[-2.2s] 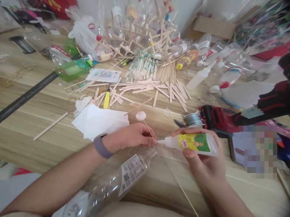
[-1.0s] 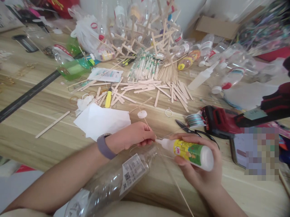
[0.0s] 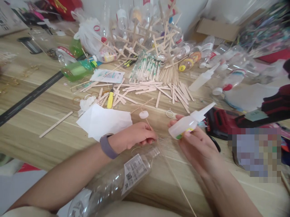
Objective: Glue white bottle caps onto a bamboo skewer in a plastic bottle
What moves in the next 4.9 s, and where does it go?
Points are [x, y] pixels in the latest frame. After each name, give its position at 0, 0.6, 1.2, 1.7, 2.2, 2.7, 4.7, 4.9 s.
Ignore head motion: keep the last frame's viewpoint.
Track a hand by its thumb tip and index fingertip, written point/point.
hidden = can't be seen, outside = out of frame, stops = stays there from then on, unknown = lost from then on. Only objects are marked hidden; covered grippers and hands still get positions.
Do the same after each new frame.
glue bottle with yellow-green label: [187, 124] [172, 124] [172, 124] [172, 124] [172, 124] [172, 124] [194, 137] [192, 135]
bamboo skewer with white bottle cap: [165, 158] [165, 159] [153, 128] [163, 145] [167, 154] stops
left hand: [159, 138]/[153, 141] [159, 138]/[153, 142] [163, 137]/[151, 140] [167, 137]/[155, 142] [163, 136]/[156, 139] [165, 143]/[159, 144] [163, 140]/[157, 143] [163, 140]/[157, 143]
right hand: [182, 132]/[176, 122] [173, 138]/[176, 134] [157, 138]/[160, 142] [161, 139]/[162, 145] [159, 136]/[162, 144] [159, 137]/[161, 146] [189, 136]/[187, 129] unknown

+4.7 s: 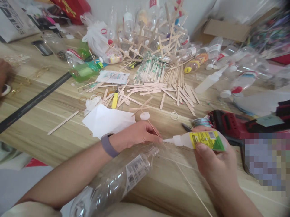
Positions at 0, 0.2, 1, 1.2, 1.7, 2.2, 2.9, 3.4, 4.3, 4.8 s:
glue bottle with yellow-green label: [201, 140] [199, 139] [189, 131] [189, 131] [190, 131] [191, 132] [192, 131] [193, 130] [198, 141] [197, 142]
bamboo skewer with white bottle cap: [174, 159] [173, 159] [171, 156] [171, 156] [169, 157] [169, 157] [170, 157] [170, 157] [170, 154] [168, 155]
left hand: [167, 142]/[161, 145] [168, 143]/[161, 145] [166, 138]/[162, 141] [167, 138]/[162, 141] [167, 136]/[162, 140] [167, 136]/[161, 141] [168, 137]/[162, 140] [167, 137]/[163, 141] [169, 136]/[165, 140] [171, 135]/[162, 139]

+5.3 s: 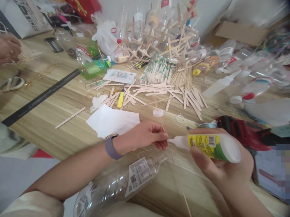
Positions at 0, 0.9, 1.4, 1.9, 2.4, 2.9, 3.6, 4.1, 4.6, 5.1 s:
glue bottle with yellow-green label: [208, 146] [208, 144] [209, 144] [211, 143] [212, 143] [212, 143] [213, 143] [213, 144] [215, 148] [219, 144]
bamboo skewer with white bottle cap: [173, 159] [173, 158] [174, 159] [174, 159] [175, 159] [174, 159] [176, 161] [177, 161] [179, 160] [181, 161]
left hand: [175, 136]/[167, 142] [177, 138]/[167, 143] [177, 138]/[167, 143] [180, 139]/[168, 144] [182, 141]/[168, 144] [182, 141]/[168, 144] [181, 142]/[169, 146] [174, 144]/[170, 145] [177, 142]/[170, 144] [178, 141]/[169, 142]
right hand: [189, 144]/[189, 135] [188, 141]/[189, 136] [189, 140]/[189, 135] [190, 139]/[190, 136] [192, 138]/[192, 135] [192, 139]/[192, 136] [193, 139]/[193, 137] [193, 139]/[192, 137] [196, 142]/[195, 137] [198, 139]/[198, 134]

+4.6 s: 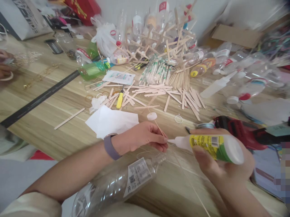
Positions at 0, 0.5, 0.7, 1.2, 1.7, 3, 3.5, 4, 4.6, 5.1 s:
glue bottle with yellow-green label: [211, 146] [215, 142] [212, 141] [212, 141] [212, 143] [209, 143] [217, 144] [208, 144] stops

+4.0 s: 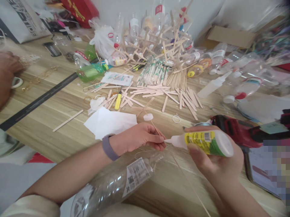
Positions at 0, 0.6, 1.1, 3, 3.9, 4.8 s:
glue bottle with yellow-green label: [203, 142] [204, 144] [202, 144] hidden [174, 123] [173, 123]
bamboo skewer with white bottle cap: [175, 160] [174, 159] [174, 159] [172, 159] [172, 161] [158, 132]
left hand: [173, 141]/[167, 144] [171, 136]/[166, 141] [170, 137]/[166, 142] [163, 136]/[161, 136] stops

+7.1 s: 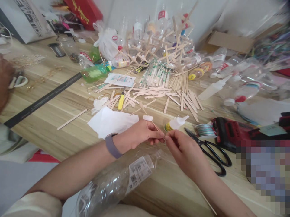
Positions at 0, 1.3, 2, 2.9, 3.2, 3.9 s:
bamboo skewer with white bottle cap: [162, 134] [174, 154] [179, 157] [163, 135] stops
right hand: [166, 135]/[166, 143] [166, 134]/[170, 147] [167, 133]/[170, 148] [168, 137]/[168, 141] [169, 137]/[168, 140] [165, 137]/[166, 145]

